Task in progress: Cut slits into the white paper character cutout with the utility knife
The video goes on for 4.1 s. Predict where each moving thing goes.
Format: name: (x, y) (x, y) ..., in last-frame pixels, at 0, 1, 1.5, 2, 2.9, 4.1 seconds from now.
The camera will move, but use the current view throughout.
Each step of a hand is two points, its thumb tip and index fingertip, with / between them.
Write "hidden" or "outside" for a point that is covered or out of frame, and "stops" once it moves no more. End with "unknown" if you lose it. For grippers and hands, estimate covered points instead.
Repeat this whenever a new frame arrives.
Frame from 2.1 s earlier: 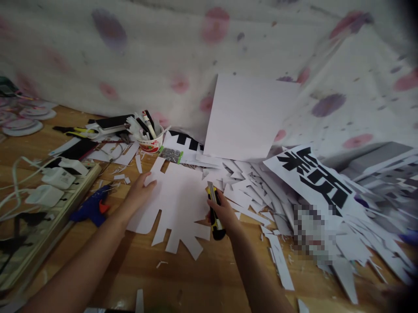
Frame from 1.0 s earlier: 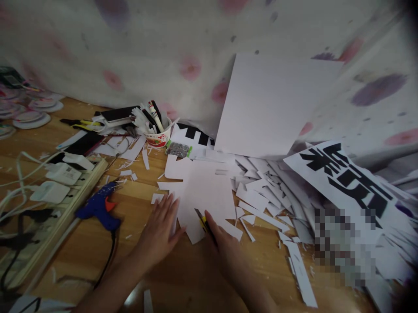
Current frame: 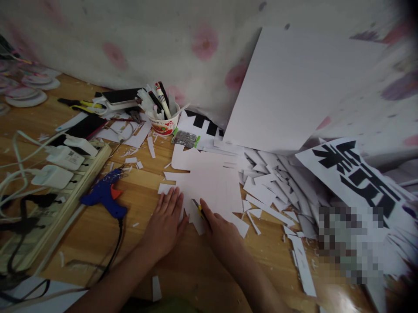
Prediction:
yellow and black utility knife: (204, 217) (203, 220) (205, 223) (207, 229) (208, 217) (203, 221)
right hand: (207, 220)/(202, 200) (216, 231)/(202, 203) (217, 236)/(205, 208) (220, 243)/(207, 213) (210, 221)/(206, 200) (215, 235)/(203, 205)

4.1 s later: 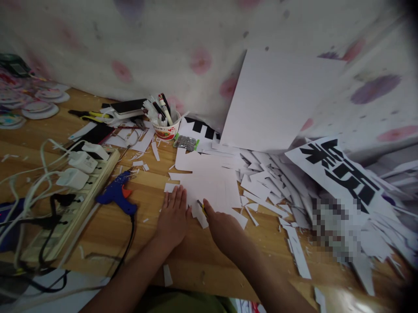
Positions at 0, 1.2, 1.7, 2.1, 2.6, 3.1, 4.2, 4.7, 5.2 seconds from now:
white paper character cutout: (205, 185) (207, 185) (210, 189) (218, 193) (210, 186) (205, 184) stops
yellow and black utility knife: (206, 214) (238, 207) (242, 207) (252, 229) (217, 196) (201, 187) (198, 185) (201, 185) (203, 187)
left hand: (189, 207)/(186, 191) (182, 196)/(179, 182) (180, 187)/(181, 175) (184, 176)/(191, 164) (188, 193)/(185, 176) stops
right hand: (218, 226)/(206, 201) (232, 196)/(240, 184) (238, 198)/(245, 188) (246, 214)/(252, 201) (219, 198)/(211, 186) (203, 188)/(193, 180) (204, 185)/(191, 180) (207, 185)/(195, 180) (210, 188)/(197, 182)

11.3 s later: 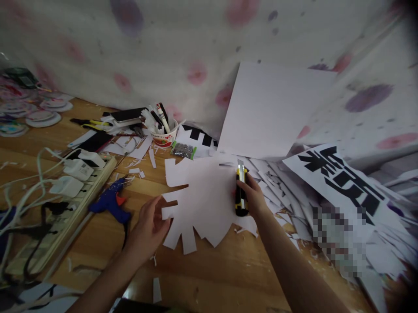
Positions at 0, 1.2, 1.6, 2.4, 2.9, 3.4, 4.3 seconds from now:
white paper character cutout: (202, 198) (193, 194) stops
yellow and black utility knife: (241, 189) (201, 229) (200, 223) (198, 229) (196, 226) stops
left hand: (166, 216)/(160, 197) (180, 191)/(179, 178) (176, 188)/(173, 176) stops
right hand: (237, 181)/(239, 173) (202, 233)/(194, 215) (200, 228)/(197, 209) (210, 244)/(195, 217) (209, 243)/(194, 214) stops

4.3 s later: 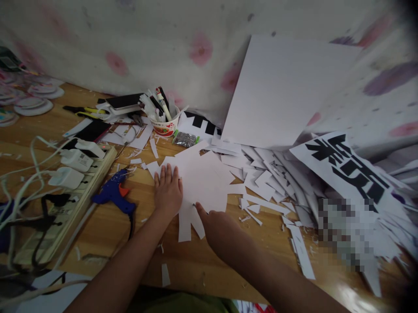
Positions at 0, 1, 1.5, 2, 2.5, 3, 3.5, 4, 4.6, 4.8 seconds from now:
yellow and black utility knife: (201, 214) (205, 207) (203, 217) (202, 216) (200, 212) (201, 215) (232, 207) (247, 210) (249, 213) (245, 215)
right hand: (215, 230)/(198, 203) (221, 225)/(202, 198) (213, 226)/(200, 204) (214, 229)/(199, 204) (216, 228)/(198, 202) (219, 227)/(200, 204) (229, 203)/(224, 186) (242, 197)/(242, 185) (244, 200)/(244, 187) (239, 204)/(238, 190)

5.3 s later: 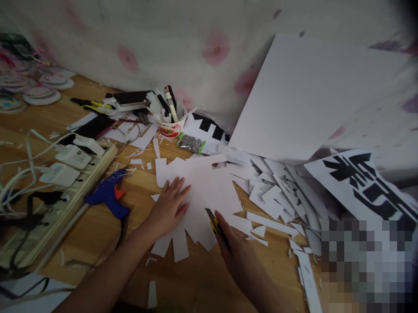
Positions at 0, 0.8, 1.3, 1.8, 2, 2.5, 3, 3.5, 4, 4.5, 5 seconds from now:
yellow and black utility knife: (219, 231) (210, 233) (208, 231) (207, 231) (207, 231) (208, 236) (209, 240) (212, 245) (219, 198) (213, 199) (211, 197)
right hand: (221, 233)/(215, 212) (212, 238)/(208, 216) (216, 242)/(207, 215) (220, 253)/(208, 217) (220, 253)/(208, 218) (222, 258)/(209, 223) (224, 264)/(210, 229) (224, 266)/(211, 233) (220, 201)/(219, 184) (214, 203)/(213, 186) (213, 200)/(211, 185)

